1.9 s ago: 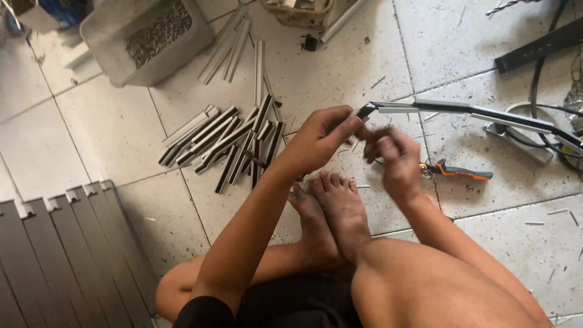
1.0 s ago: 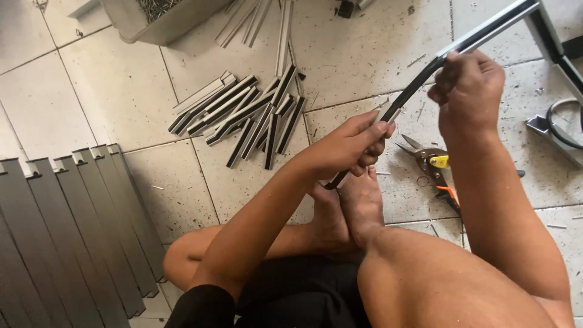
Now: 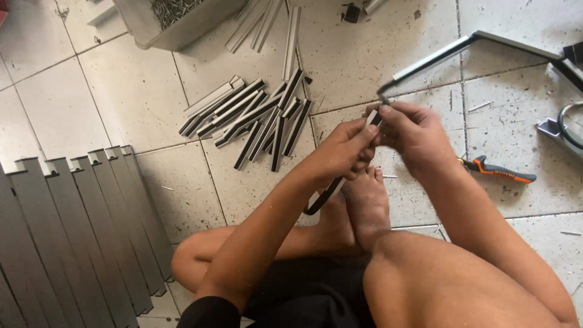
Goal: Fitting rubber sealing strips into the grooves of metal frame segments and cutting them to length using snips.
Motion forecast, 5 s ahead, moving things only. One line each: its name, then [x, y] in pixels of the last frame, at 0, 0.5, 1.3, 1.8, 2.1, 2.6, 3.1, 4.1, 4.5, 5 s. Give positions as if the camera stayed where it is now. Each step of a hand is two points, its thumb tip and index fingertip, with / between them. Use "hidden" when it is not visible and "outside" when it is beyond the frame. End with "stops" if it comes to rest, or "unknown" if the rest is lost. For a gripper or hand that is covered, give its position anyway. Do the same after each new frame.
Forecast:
black rubber sealing strip: [383, 94] [383, 84] [364, 74] [370, 73] [371, 71] [375, 70] [374, 67] [350, 81] [327, 85] [329, 97]
orange-handled snips: [469, 164] [469, 164] [469, 164] [469, 164] [469, 164] [469, 164] [469, 164] [469, 164] [407, 165] [346, 168]
short grooved metal segment: [355, 146] [348, 161] [346, 160] [348, 163] [348, 160] [349, 158] [348, 158] [337, 157] [319, 164] [295, 171]
short grooved metal segment: [433, 57] [429, 43] [423, 40] [423, 40] [424, 39] [421, 39] [421, 40] [412, 53] stops
short grooved metal segment: [517, 46] [511, 45] [494, 49] [486, 49] [487, 49] [482, 49] [477, 50] [466, 45] stops
left hand: [372, 125]/[375, 142] [358, 133]/[364, 151] [358, 127]/[365, 144] [358, 127]/[366, 144] [357, 126]/[366, 143] [361, 124]/[367, 147] [361, 123]/[366, 147] [347, 137]/[356, 135] [325, 157]/[332, 158] [299, 174]/[300, 184]
right hand: [380, 108]/[377, 111] [393, 77]/[388, 84] [357, 113]/[365, 109] [359, 115]/[369, 104] [367, 109]/[370, 105] [367, 109]/[376, 108] [366, 106]/[375, 107] [449, 225]/[500, 166] [443, 213]/[436, 171] [384, 202]/[377, 162]

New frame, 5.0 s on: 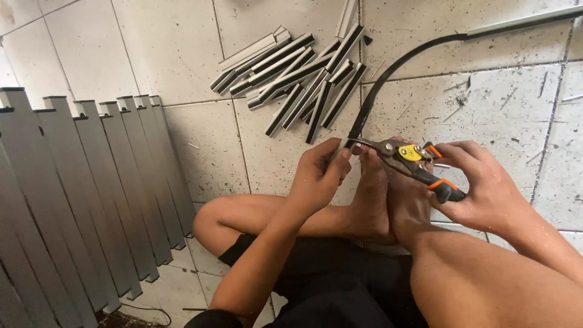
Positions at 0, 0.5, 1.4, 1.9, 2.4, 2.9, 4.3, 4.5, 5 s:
black rubber sealing strip: [396, 64] [399, 64] [399, 66] [422, 37] [422, 37] [418, 32] [398, 78] stops
orange-handled snips: [410, 157] [420, 160] [423, 164] [429, 161] [493, 152] [499, 172] stops
short grooved metal segment: [343, 150] [349, 152] [349, 155] [349, 152] [327, 159] [318, 141] [315, 148] stops
short grooved metal segment: [519, 23] [519, 23] [519, 23] [519, 23] [519, 23] [529, 18] [532, 144] [532, 148] [526, 151]
left hand: [347, 154]/[347, 166] [354, 156]/[361, 162] [355, 161]/[365, 163] [355, 153]/[365, 160] [342, 142]/[350, 129] [328, 142]/[336, 132] [520, 163]/[502, 160] [519, 160]/[502, 165] [521, 163]/[508, 166]
right hand: [435, 196]/[435, 150] [447, 190]/[444, 157] [448, 191]/[446, 163] [445, 187]/[449, 163] [488, 198]/[545, 145] outside [562, 168]/[552, 157] [541, 163]/[538, 162] [530, 169]/[540, 171]

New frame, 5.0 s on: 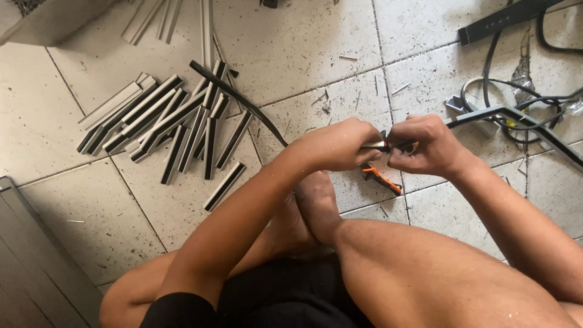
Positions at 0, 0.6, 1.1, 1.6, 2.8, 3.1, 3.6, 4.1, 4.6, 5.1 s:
black rubber sealing strip: [255, 111] [387, 138] [356, 128] [317, 128] [319, 133] [324, 130] [325, 128] [337, 128] [337, 131] [325, 119]
short grooved metal segment: [366, 146] [342, 154] [294, 167] [280, 171] [270, 184] [273, 182] [273, 180] [275, 181] [277, 180] [274, 174]
short grooved metal segment: [474, 116] [449, 111] [425, 107] [413, 102] [405, 98] [409, 96] [411, 96] [410, 95] [397, 92] [432, 94]
short grooved metal segment: [530, 123] [493, 110] hidden hidden hidden hidden hidden hidden hidden hidden
left hand: [377, 152]/[372, 156] [361, 147]/[358, 162] [318, 159]/[317, 175] [304, 151]/[306, 166] [303, 158]/[308, 173] [306, 158]/[308, 172] [307, 156]/[309, 173] [309, 158]/[311, 174] [311, 161]/[310, 172] [304, 148]/[307, 163]
right hand: [386, 154]/[393, 153] [382, 137]/[392, 142] [402, 100]/[410, 107] [335, 122]/[319, 90] [326, 147]/[326, 123] [327, 147]/[338, 120] [329, 144]/[351, 117] [335, 143]/[330, 134] [331, 148]/[329, 141] [342, 120]/[334, 92]

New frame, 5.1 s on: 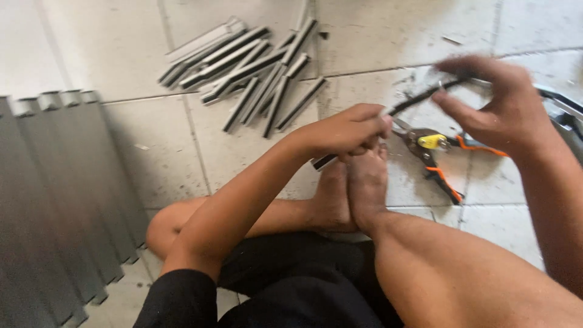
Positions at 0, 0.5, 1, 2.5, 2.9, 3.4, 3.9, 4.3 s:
black rubber sealing strip: [424, 96] [424, 56] [427, 64] [402, 38] [415, 37] [402, 99] [510, 114] [472, 104]
orange-handled snips: [428, 144] [441, 144] [451, 144] [463, 135] [479, 136] stops
short grooved metal segment: [353, 139] [371, 154] [378, 143] [279, 88] [249, 84] stops
short grooved metal segment: [556, 98] [518, 77] [518, 77] [518, 77] [525, 77] [568, 147] [427, 143] [392, 146]
left hand: [389, 121]/[385, 138] [388, 126]/[396, 137] [392, 134]/[397, 142] [302, 90]/[310, 73] [302, 77]/[311, 55] [541, 165]/[528, 158] [441, 144]/[428, 158] [410, 141]/[398, 157]
right hand: [439, 102]/[441, 69] [460, 182]/[484, 139] [476, 181]/[476, 140] [462, 181]/[503, 129] [557, 102]/[573, 87] [551, 172]/[557, 155] [484, 136]/[468, 125] [492, 102]/[486, 87]

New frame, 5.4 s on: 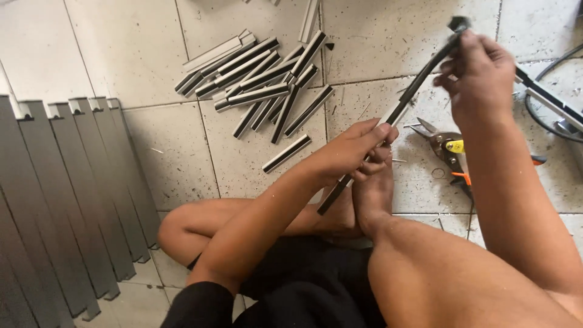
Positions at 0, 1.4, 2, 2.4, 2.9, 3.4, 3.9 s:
black rubber sealing strip: [428, 68] [404, 56] [408, 56] [406, 54] [412, 57] [418, 58] [401, 62]
short grooved metal segment: [369, 146] [369, 141] [371, 139] [370, 140] [373, 135] [373, 135] [374, 129]
short grooved metal segment: [551, 100] [485, 57] stops
right hand: [468, 34]/[460, 41] [395, 91]/[400, 91] [396, 88]/[404, 90] [396, 90]/[402, 88] [403, 91]/[406, 96] [404, 94]/[413, 100] [447, 146]/[463, 108]

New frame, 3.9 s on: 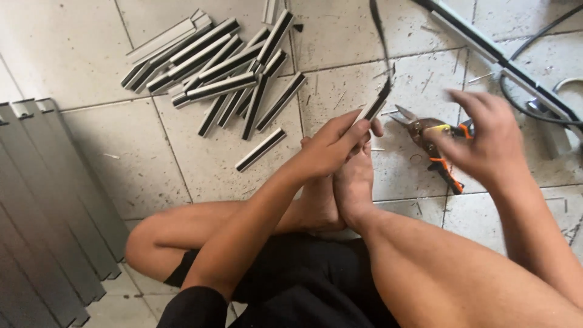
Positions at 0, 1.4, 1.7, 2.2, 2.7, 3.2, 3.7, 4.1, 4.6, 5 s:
black rubber sealing strip: [383, 46] [373, 49] [362, 53] [372, 10] [372, 10] outside [357, 78] [529, 153] [490, 146] [454, 133]
orange-handled snips: [435, 137] [419, 149] [417, 153] [417, 149] [446, 132] stops
short grooved metal segment: [360, 123] [345, 147] [344, 146] [344, 143] [234, 103] [231, 99] stops
short grooved metal segment: [466, 33] [466, 33] [466, 33] [466, 33] [466, 33] [494, 39] [540, 152] [499, 155] [429, 158] [365, 159]
short grooved metal segment: [535, 89] [535, 89] [535, 89] [535, 89] [535, 89] outside hidden hidden hidden hidden
left hand: [365, 124]/[379, 136] [349, 146]/[355, 157] [347, 148]/[358, 154] [346, 149]/[353, 145] [252, 104]/[255, 93] [324, 76]/[322, 46] [495, 158]/[469, 168] [460, 162]/[447, 180] [398, 171]/[394, 185] [343, 173]/[341, 186]
right hand: [431, 134]/[447, 93] [457, 181]/[450, 144] [451, 171]/[453, 161] [452, 173]/[455, 157] [445, 159]/[479, 120] [518, 95]/[522, 77] [553, 170]/[551, 177] [528, 155]/[521, 164] [516, 144]/[510, 152] [515, 119]/[516, 127]

